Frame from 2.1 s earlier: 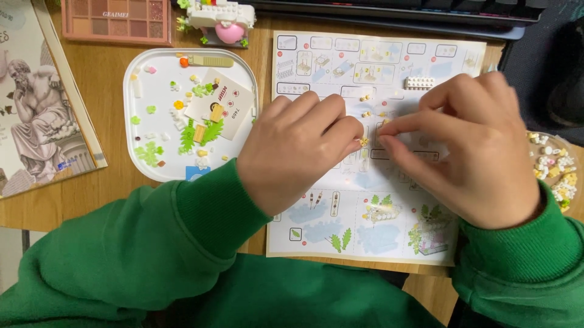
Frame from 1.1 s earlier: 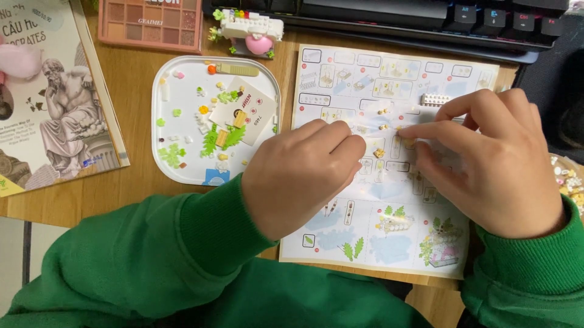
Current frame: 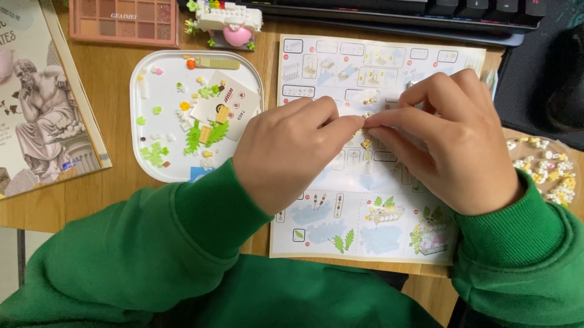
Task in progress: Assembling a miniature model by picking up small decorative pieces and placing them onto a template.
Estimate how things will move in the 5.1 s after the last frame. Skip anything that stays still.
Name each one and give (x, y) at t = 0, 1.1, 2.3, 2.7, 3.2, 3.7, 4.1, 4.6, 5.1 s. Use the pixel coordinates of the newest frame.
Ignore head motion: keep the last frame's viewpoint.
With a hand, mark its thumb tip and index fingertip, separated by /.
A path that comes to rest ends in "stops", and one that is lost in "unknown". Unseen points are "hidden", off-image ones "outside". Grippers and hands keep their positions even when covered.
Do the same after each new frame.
yellow and white brick plate assembly: (366, 143) (366, 143) hidden hidden (364, 143) (389, 150) (409, 159) (405, 153) (413, 161)
tiny white plate piece: hidden (396, 155) (364, 141) hidden hidden hidden hidden hidden hidden
left hand: (326, 126)/(351, 122) (329, 124)/(336, 142) (337, 129)/(342, 145) (355, 138)/(351, 139) (359, 136)/(346, 136) (375, 151)/(372, 146) (396, 166)/(408, 155) (391, 157)/(395, 150) (394, 165)/(398, 172)
right hand: (372, 127)/(374, 116) (401, 163)/(406, 146) (367, 143)/(379, 137) (367, 145)/(384, 146) (403, 165)/(397, 136) (384, 149)/(400, 134) (403, 157)/(417, 141) (400, 153)/(424, 140) (411, 157)/(434, 147)

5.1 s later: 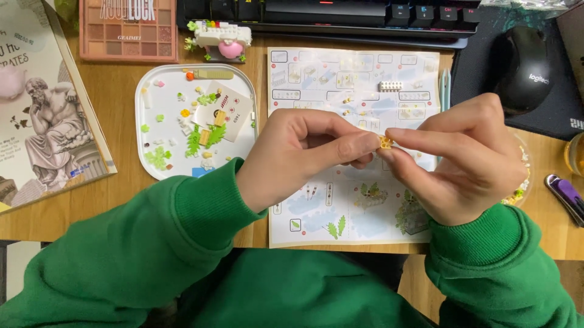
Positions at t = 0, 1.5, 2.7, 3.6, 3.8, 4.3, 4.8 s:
yellow and white brick plate assembly: (385, 142) (390, 145) (333, 142) hidden hidden hidden hidden
tiny yellow and white brick: (347, 101) (347, 101) (347, 101) (347, 101) (339, 110) (338, 113) (337, 116)
left hand: (369, 144)/(374, 152) (370, 157)/(384, 142) (337, 141)/(322, 138) (329, 128)/(327, 119) (328, 123)/(325, 124) (325, 124)/(327, 119) (323, 121)/(324, 122)
right hand: (384, 142)/(402, 131) (390, 150)/(404, 131) (395, 104)/(390, 88) (355, 109)/(342, 101) (351, 109)/(343, 102) (349, 108)/(340, 103) (351, 110)/(339, 107)

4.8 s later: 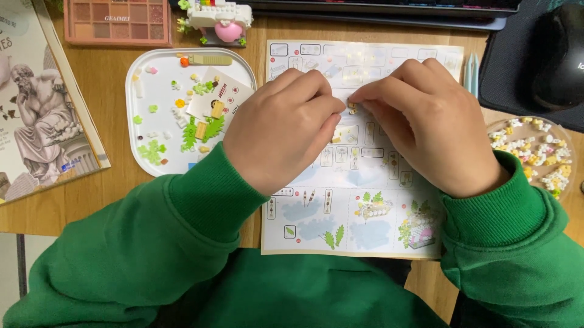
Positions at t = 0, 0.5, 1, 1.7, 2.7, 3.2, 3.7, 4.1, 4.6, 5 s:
left hand: (335, 111)/(337, 112) (335, 110)/(341, 105) (317, 106)/(339, 104) (234, 43)/(254, 27) (175, 149)/(182, 134) (201, 156)/(206, 143) (248, 159)/(253, 151) (317, 166)/(323, 159) (368, 181)/(375, 170) (281, 205)/(283, 194)
right hand: (368, 99)/(355, 95) (365, 102)/(356, 98) (451, 67)/(443, 54) (434, 65)/(421, 58) (466, 87)/(479, 68) (546, 73)/(556, 60) outside (557, 189)/(559, 178) (525, 169)/(528, 162) (509, 156)/(511, 152)

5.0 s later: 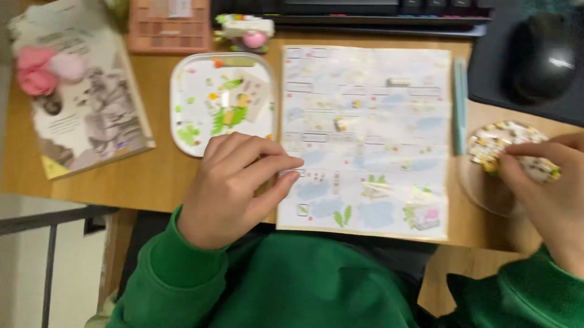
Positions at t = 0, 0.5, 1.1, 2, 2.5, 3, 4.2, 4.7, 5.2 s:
small white brick: hidden hidden hidden hidden (346, 126) (382, 93) (364, 97) (363, 97) (359, 102)
left hand: (295, 173)/(297, 164) (206, 120)/(204, 108) (201, 108)/(199, 103) (262, 126)/(263, 116) (337, 122)/(337, 101) (339, 93)/(332, 97) (346, 101)/(339, 101) (350, 103)/(343, 101) (352, 103)/(343, 102)
right hand: (507, 151)/(509, 148) (477, 127)/(479, 130) (357, 94)/(353, 87) (347, 101)/(354, 89) (348, 131)/(357, 111) (383, 91)/(385, 84) (369, 98)/(367, 91) (367, 98)/(366, 91) (361, 105)/(360, 91)

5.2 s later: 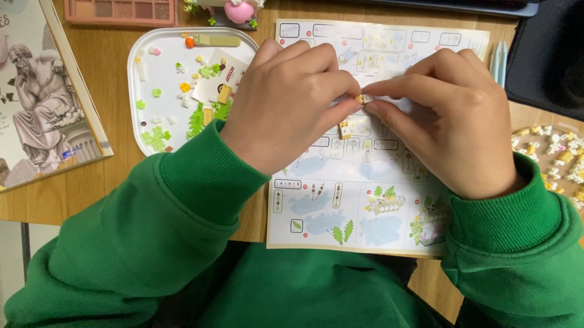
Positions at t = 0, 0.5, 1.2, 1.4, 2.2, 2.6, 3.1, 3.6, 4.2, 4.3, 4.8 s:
small white brick: (368, 98) (368, 96) (365, 100) (364, 99) (362, 99) (367, 88) (385, 83) (379, 86) (372, 90) (368, 98) hidden
left hand: (359, 99)/(348, 98) (359, 100)/(349, 100) (358, 101)/(348, 102) (358, 100)/(347, 104) (358, 94)/(345, 100) (362, 95)/(350, 101) (368, 100)/(368, 93) (335, 284)/(436, 233) (265, 250)/(283, 213) (245, 263)/(258, 224) (4, 198)/outside
right hand: (370, 102)/(371, 85) (371, 100)/(371, 84) (367, 103)/(366, 92) (370, 103)/(367, 92) (381, 108)/(364, 89) (377, 94)/(377, 82) (392, 76)/(394, 63) (400, 102)/(402, 81) (376, 102)/(382, 87) (370, 108)/(379, 96) (365, 119)/(378, 110)

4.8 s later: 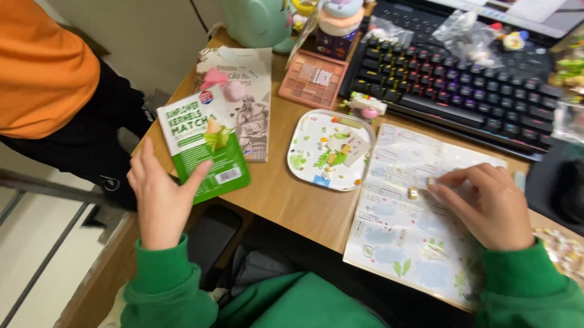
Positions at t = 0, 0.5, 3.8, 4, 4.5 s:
green and white matcha snack packet: (203, 144) (171, 153) hidden hidden hidden
left hand: (207, 164)/(144, 140) (164, 180)/(140, 165) (77, 233)/(75, 231) (101, 198)/(113, 197) (351, 163)/(333, 150)
right hand: (435, 188)/(442, 187) (492, 176)/(489, 181) unknown

